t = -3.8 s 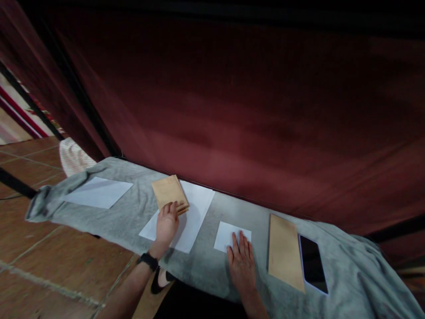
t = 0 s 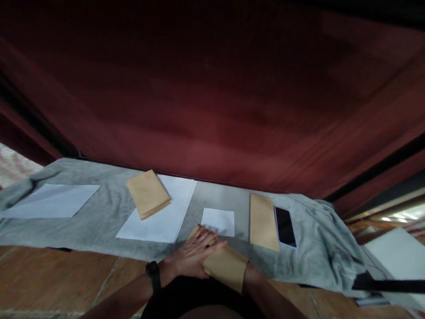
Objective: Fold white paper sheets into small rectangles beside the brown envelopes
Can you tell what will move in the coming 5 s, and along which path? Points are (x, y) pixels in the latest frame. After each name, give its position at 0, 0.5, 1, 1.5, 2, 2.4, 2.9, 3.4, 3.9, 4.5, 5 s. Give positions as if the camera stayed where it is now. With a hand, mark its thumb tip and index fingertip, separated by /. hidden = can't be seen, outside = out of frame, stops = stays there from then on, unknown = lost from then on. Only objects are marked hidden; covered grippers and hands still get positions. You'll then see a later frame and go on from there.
brown envelope: (218, 258) (194, 233) (175, 233) (171, 237) (177, 234) (180, 233) (190, 233) (206, 232) (209, 234) (212, 233) (213, 226)
small folded white paper: (218, 222) (218, 222) (218, 219) (217, 216) (231, 211) (227, 227) (231, 230) (237, 227) (238, 227) (240, 228) hidden
left hand: (208, 276)/(225, 244) (187, 245)/(195, 217) (170, 244)/(172, 217) (166, 249)/(167, 222) (171, 247)/(170, 218) (179, 246)/(180, 217) (189, 245)/(192, 218) (202, 246)/(210, 216) (205, 245)/(214, 220) (207, 242)/(217, 219) (205, 225)/(201, 218)

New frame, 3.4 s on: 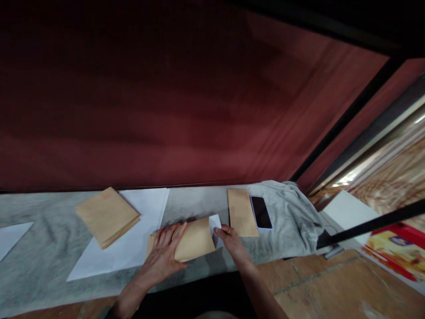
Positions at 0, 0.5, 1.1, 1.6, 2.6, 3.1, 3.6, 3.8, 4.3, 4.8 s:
brown envelope: (185, 241) (189, 242) (191, 240) (192, 232) (194, 219) stops
left hand: (182, 257)/(185, 224) (186, 255)/(191, 226) (187, 252)/(194, 225) (182, 234)/(177, 228) (189, 226)/(188, 217) (205, 212)/(204, 200) (205, 228)/(208, 215) (204, 246)/(208, 230) (198, 246)/(205, 240) (192, 250)/(203, 241)

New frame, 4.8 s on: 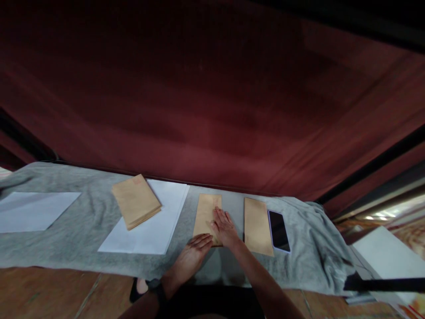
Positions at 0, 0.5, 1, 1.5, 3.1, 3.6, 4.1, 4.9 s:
brown envelope: (209, 220) (209, 220) (209, 220) (209, 220) (210, 219) (218, 221) (213, 223) (212, 220)
left hand: (204, 251)/(215, 245) (206, 253)/(213, 245) (208, 253)/(214, 246) (212, 234)/(217, 228) (203, 237)/(198, 220) (217, 242)/(211, 231) (202, 237)/(203, 226) (225, 218)/(227, 206)
right hand: (214, 225)/(213, 212) (218, 224)/(215, 212) (215, 222)/(215, 209) (214, 258)/(210, 242) (206, 253)/(206, 238) unknown

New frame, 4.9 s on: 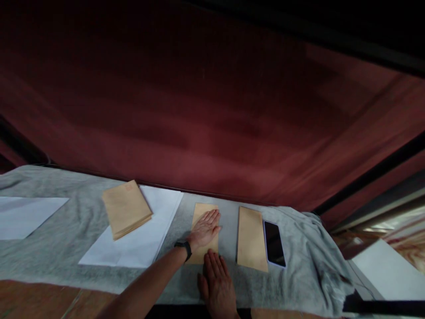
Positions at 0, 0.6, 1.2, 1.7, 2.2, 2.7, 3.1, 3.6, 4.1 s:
left hand: (219, 229)/(221, 216) (215, 253)/(222, 238) (206, 287)/(218, 263) (204, 293)/(216, 267) (193, 301)/(209, 272) (215, 254)/(219, 238) (215, 243)/(219, 229) (200, 281)/(210, 262) (199, 283)/(206, 260)
right hand: (204, 276)/(204, 256) (220, 274)/(212, 265) (204, 229)/(204, 219) (206, 245)/(205, 230) (210, 289)/(210, 264) (212, 288)/(212, 265) (212, 287)/(212, 264) (205, 274)/(208, 256) (208, 246)/(214, 231)

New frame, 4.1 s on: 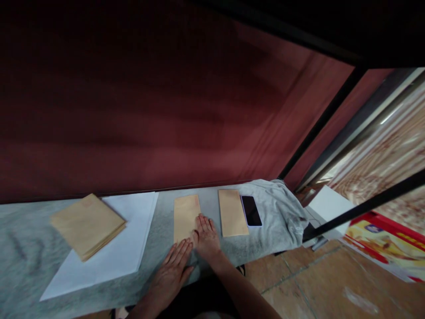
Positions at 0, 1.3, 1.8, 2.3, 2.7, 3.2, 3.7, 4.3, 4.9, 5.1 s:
brown envelope: (187, 220) (231, 207) (234, 212) (233, 212) (233, 211) (232, 212) stops
left hand: (191, 267)/(193, 246) (185, 262)/(193, 251) (183, 268)/(195, 256) (217, 245)/(218, 228) (223, 236)/(227, 226) (224, 237)/(229, 233) (220, 243)/(220, 231) (140, 257)/(134, 252) (125, 257)/(131, 258) (118, 257)/(126, 258)
right hand: (194, 234)/(197, 219) (234, 228)/(235, 234) (241, 229)/(240, 235) (250, 232)/(250, 235) (249, 233)/(247, 232) (246, 232)/(246, 231) (248, 239)/(250, 232) (210, 256)/(205, 247) stops

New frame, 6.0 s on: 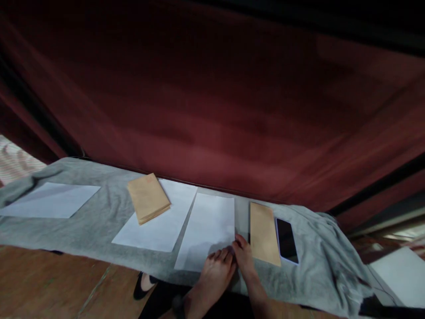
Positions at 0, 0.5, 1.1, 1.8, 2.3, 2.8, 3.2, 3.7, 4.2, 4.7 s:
white paper sheet: (209, 231) (217, 231) stops
left hand: (231, 262)/(234, 255) (213, 248)/(212, 232) (216, 247)/(218, 231) (214, 216)/(211, 203) (214, 204)/(212, 193) (215, 246)/(219, 231) (211, 251)/(214, 233) (207, 259)/(208, 237) (203, 256)/(206, 237) (196, 241)/(192, 225)
right hand: (234, 240)/(231, 237) (241, 242)/(238, 235) (235, 242)/(236, 231) (225, 227)/(231, 216) (225, 226)/(231, 215) (226, 226)/(231, 214) (217, 243)/(219, 228) (225, 258)/(232, 239) (226, 265)/(234, 245) (229, 264)/(232, 246)

